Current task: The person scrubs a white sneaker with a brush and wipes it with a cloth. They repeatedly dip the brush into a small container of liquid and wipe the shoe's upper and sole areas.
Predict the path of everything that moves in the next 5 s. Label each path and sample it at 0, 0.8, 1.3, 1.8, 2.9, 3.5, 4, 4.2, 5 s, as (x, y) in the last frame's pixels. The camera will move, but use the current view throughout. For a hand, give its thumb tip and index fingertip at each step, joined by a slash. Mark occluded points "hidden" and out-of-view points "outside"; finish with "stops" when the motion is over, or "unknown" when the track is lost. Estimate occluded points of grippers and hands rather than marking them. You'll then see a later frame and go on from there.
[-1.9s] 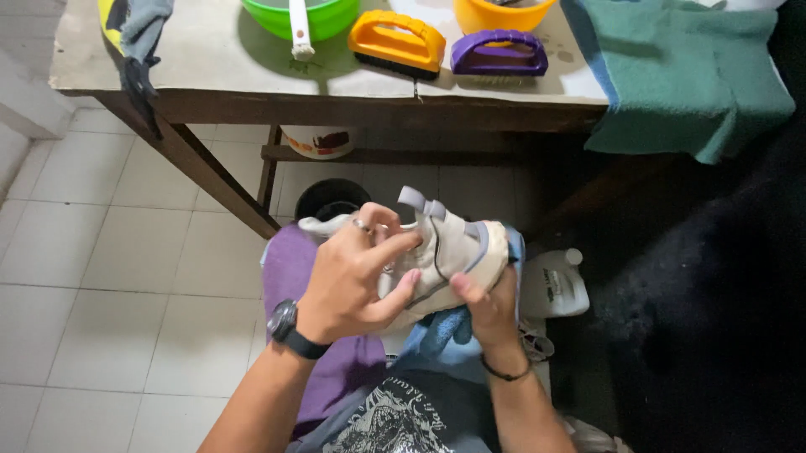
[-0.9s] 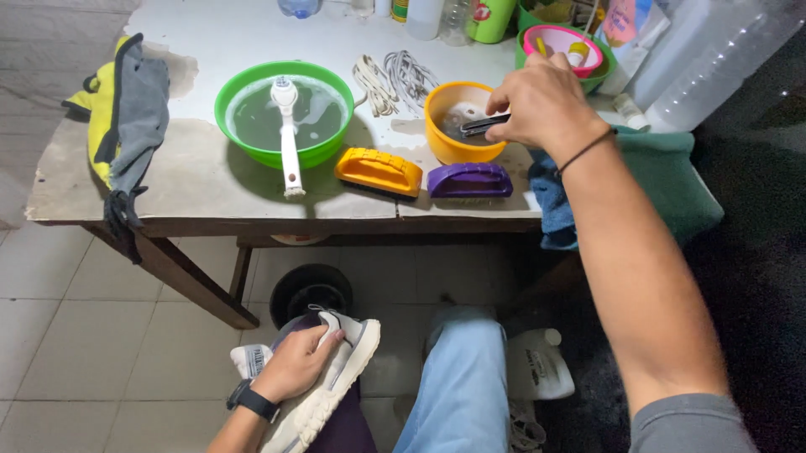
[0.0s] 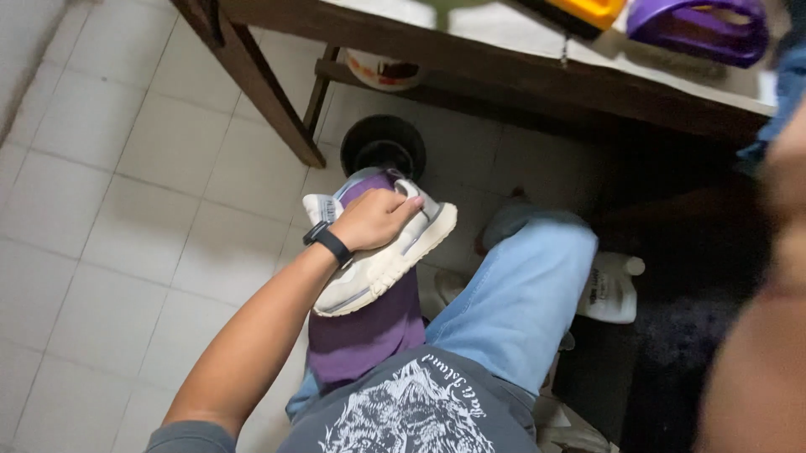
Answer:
thin black brush: hidden (473, 204) (465, 208) (467, 224) (399, 278) (383, 310) (380, 320) (417, 301) (435, 279)
left hand: (420, 202)/(392, 227) (413, 208)/(385, 229) (414, 209)/(385, 230) (415, 209)/(391, 232) (413, 212)/(394, 236) stops
right hand: (707, 114)/(703, 125) (456, 199)/(463, 212) (449, 205)/(455, 222) (447, 220)/(450, 234) (394, 260)/(408, 269) (398, 289)/(408, 307) (388, 300)/(393, 314) (405, 290)/(410, 304) (429, 265)/(436, 281)

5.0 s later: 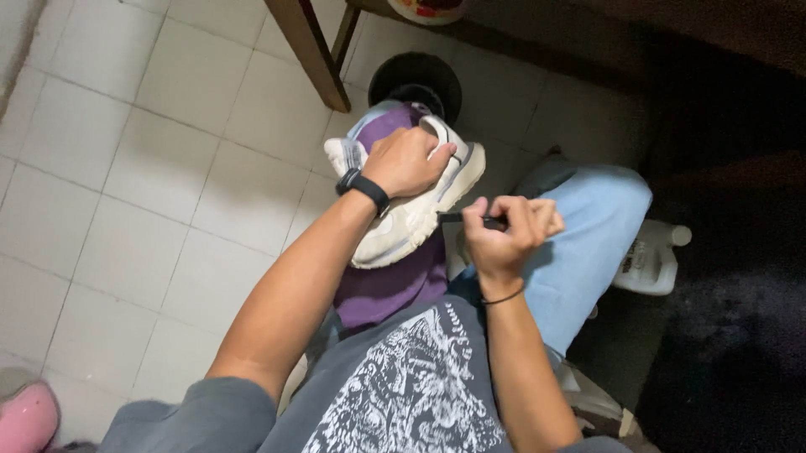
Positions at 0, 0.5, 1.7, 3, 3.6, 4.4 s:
thin black brush: (481, 220) (491, 205) (482, 180) (512, 139) (508, 139) (508, 173)
right hand: (474, 205)/(482, 223) (475, 195)/(483, 212) (489, 156)/(499, 173) (493, 137)/(505, 146) (499, 135)/(506, 143) (507, 151)/(516, 166)

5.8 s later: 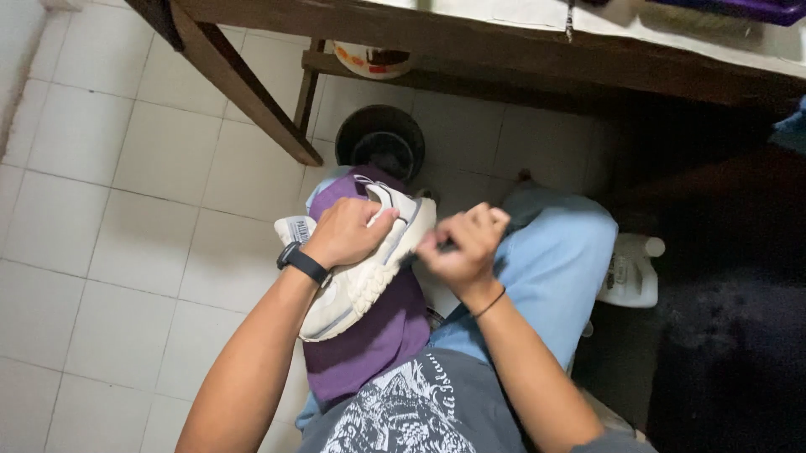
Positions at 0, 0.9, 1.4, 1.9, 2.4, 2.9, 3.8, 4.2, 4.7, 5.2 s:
thin black brush: (438, 248) (458, 215) (461, 220) (461, 200) (463, 195) (414, 252) (379, 285) (419, 252) (389, 289) (408, 289)
right hand: (445, 215)/(451, 235) (452, 207)/(455, 224) (454, 215)/(459, 230) (452, 201)/(459, 210) (452, 192)/(457, 202) (410, 239)/(419, 252) (383, 251)/(393, 261) (409, 248)/(416, 260) (392, 272)/(399, 285) (416, 269)/(421, 286)

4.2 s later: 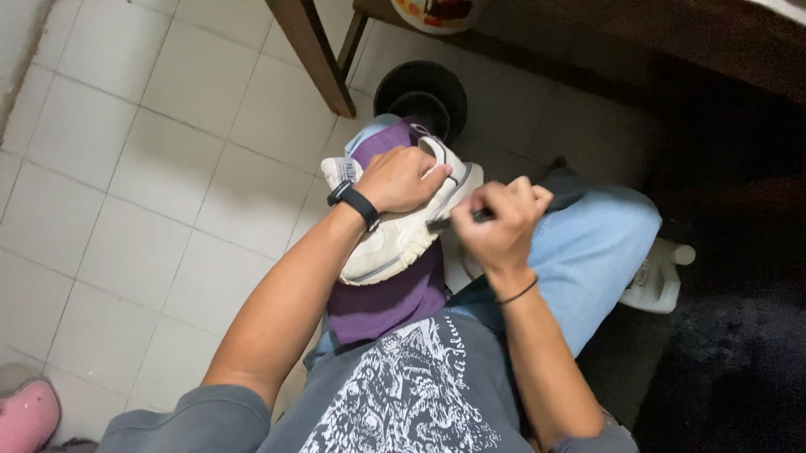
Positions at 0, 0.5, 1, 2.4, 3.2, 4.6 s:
white sneaker: (403, 220) (403, 218) (404, 218) (401, 221) (407, 224) (413, 207)
blue cloth: hidden hidden hidden outside outside (398, 244)
thin black brush: (469, 218) (435, 249) (450, 252) (704, 123) outside outside
left hand: (447, 172)/(422, 192) (448, 171)/(420, 191) (447, 167)/(417, 188) (444, 169)/(412, 188) (454, 165)/(415, 172) (447, 171)/(419, 190)
right hand: (457, 212)/(464, 225) (439, 232)/(444, 246) (461, 234)/(464, 252) (718, 124)/(718, 126) outside (386, 256)/(404, 251)

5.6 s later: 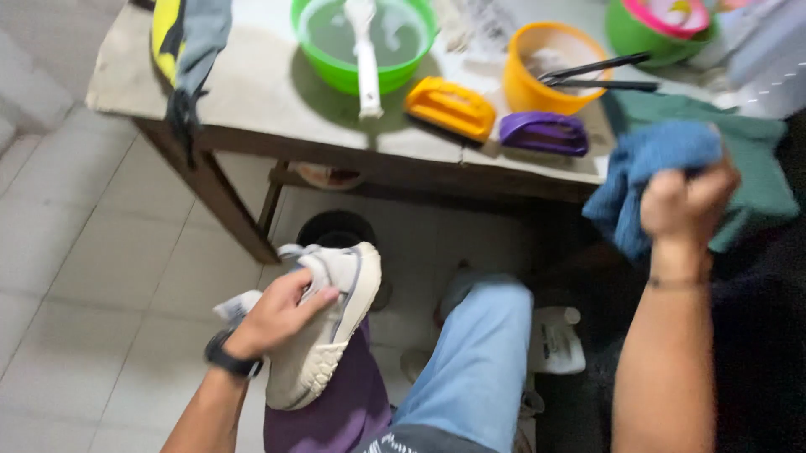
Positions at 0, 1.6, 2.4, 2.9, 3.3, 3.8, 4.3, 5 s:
white sneaker: (325, 327) (297, 316) (337, 328) (345, 339) (343, 344) (345, 339) (349, 333) (349, 330)
blue cloth: (649, 176) hidden (594, 189) stops
thin black brush: (594, 67) hidden (446, 282) (448, 291) (420, 344) (433, 331) (442, 332) (424, 354)
left hand: (334, 290)/(314, 302) (354, 348)/(292, 260) (402, 363)/(378, 307) (409, 384)/(391, 330) (408, 392)/(393, 341) (407, 390)/(392, 339) (407, 383)/(392, 328) (404, 368)/(384, 316)
right hand: (664, 162)/(653, 152) (586, 207)/(586, 195) (433, 273)/(454, 292) (434, 283)/(452, 301) (417, 303)/(437, 322) (424, 305)/(444, 324) (436, 300)/(455, 321) (436, 310)/(452, 334)

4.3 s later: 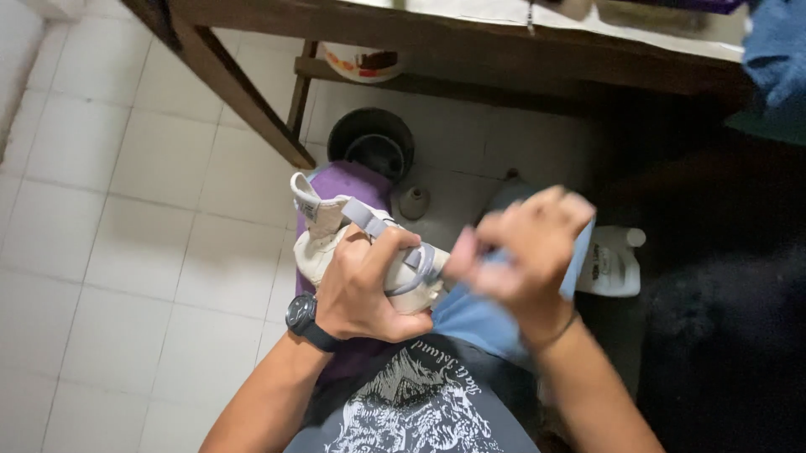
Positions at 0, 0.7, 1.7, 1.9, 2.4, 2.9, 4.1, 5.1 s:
white sneaker: (368, 254) (367, 251) (369, 263) (366, 270) (356, 297) (357, 285) (355, 224) (360, 234)
thin black brush: (476, 262) (452, 286) (442, 288) (456, 281) (447, 289) (444, 307) (481, 215) (477, 238)
left hand: (432, 311)/(417, 252) (429, 297)/(407, 238) (427, 307)/(386, 253) (421, 318)/(389, 259) (377, 352)/(372, 296) (387, 336)/(378, 278) (411, 267)/(378, 205) (424, 278)/(389, 219)
right hand: (473, 223)/(495, 249) (471, 235)/(489, 265) (449, 237)/(471, 268) (437, 245)/(469, 275) (420, 266)/(448, 280) (433, 263)/(458, 283) (464, 192)/(480, 228) (458, 207)/(485, 242)

